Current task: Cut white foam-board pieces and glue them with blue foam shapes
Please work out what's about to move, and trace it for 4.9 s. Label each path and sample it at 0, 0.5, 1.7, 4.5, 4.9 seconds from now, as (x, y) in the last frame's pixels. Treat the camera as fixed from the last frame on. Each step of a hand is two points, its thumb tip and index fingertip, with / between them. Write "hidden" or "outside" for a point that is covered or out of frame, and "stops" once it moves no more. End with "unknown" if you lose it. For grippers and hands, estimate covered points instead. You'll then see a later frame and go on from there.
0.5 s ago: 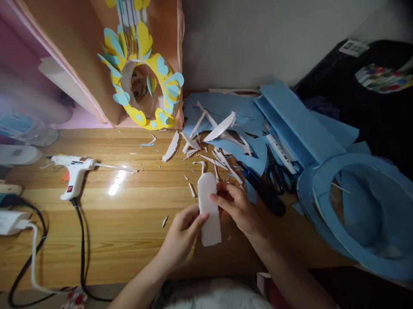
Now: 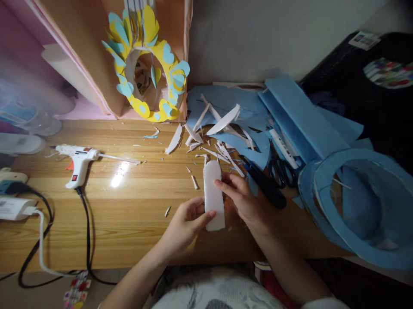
white foam-board strip: (214, 196) (214, 198) (204, 188) (196, 217) (204, 207)
white foam-board strip: hidden hidden (208, 193) (212, 209) (192, 202)
left hand: (220, 211)/(223, 205) (221, 213)/(223, 208) (195, 208)/(194, 213) (195, 224)/(204, 215) (205, 212)/(203, 200)
right hand: (214, 181)/(214, 182) (214, 183)/(220, 187) (268, 184)/(271, 179) unknown

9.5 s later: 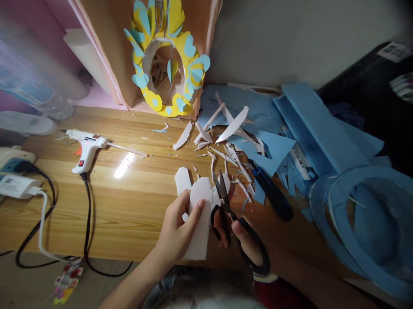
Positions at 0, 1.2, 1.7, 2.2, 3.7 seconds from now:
black-handled scissors: hidden (248, 195) (228, 215) hidden (237, 206)
white foam-board strip: (199, 218) (203, 206) (177, 181) (175, 179) (187, 186)
left hand: (202, 200)/(198, 211) (206, 215)/(205, 209) (191, 186)/(190, 201) (186, 186)/(185, 201) (201, 195)/(198, 208)

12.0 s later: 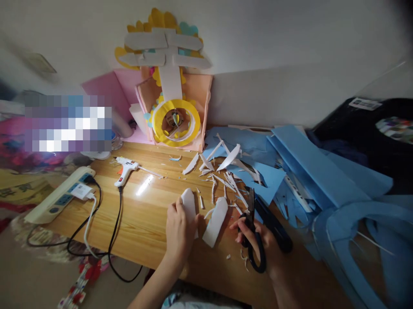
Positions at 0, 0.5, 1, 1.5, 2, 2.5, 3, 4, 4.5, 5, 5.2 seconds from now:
black-handled scissors: (251, 230) (248, 220) (243, 221) (237, 217) (239, 220) (239, 218) (228, 244) hidden hidden (276, 230) (268, 232)
white foam-board strip: (189, 210) (189, 206) (202, 222) (213, 234) (212, 235) (210, 231) (201, 224) (199, 227) (201, 238) (199, 234) (206, 235)
white foam-board strip: (191, 216) (191, 210) (209, 218) hidden hidden hidden (212, 219) (210, 223) (205, 245) (210, 231) (214, 233)
left hand: (195, 213)/(184, 199) (200, 213)/(196, 207) (221, 235)/(215, 230) (215, 233)/(223, 236) (217, 240)/(222, 236) (211, 232)/(215, 232) (202, 226)/(206, 227) (198, 230)/(204, 234) (188, 246)/(190, 256) (193, 241)/(204, 234) (209, 252)/(214, 231)
right hand: (238, 220)/(233, 228) (241, 222)/(245, 222) (227, 221)/(231, 219) (218, 215)/(227, 217) (216, 216)/(227, 215) (229, 212)/(226, 215) (228, 254)/(210, 242) unknown

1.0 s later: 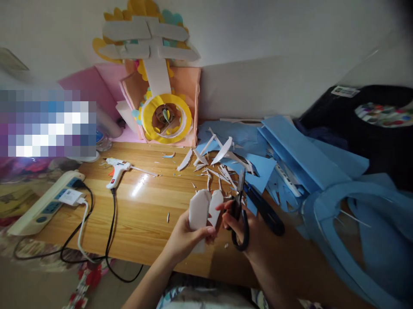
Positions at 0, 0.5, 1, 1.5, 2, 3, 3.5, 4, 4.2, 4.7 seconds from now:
black-handled scissors: (238, 211) (232, 208) (234, 211) (234, 208) (224, 234) hidden hidden (268, 217) (261, 219) (250, 216)
white foam-board strip: (198, 216) (210, 227) (209, 228) (207, 224) (198, 217) (195, 220) (198, 231) (196, 227) (203, 228) (216, 224)
white foam-board strip: (205, 211) hidden hidden hidden (208, 213) (206, 217) (202, 238) (206, 224) (210, 226) (203, 210)
left hand: (218, 227)/(211, 223) (212, 225)/(219, 227) (214, 232)/(219, 227) (207, 224)/(212, 225) (199, 220)/(202, 221) (194, 224)/(201, 228) (186, 241)/(188, 250) (190, 235)/(201, 227) (207, 244)/(211, 223) (211, 223)/(207, 213)
right hand: (222, 213)/(227, 210) (213, 208)/(222, 209) (212, 209)/(223, 207) (223, 203)/(222, 207) (224, 244)/(207, 234) unknown

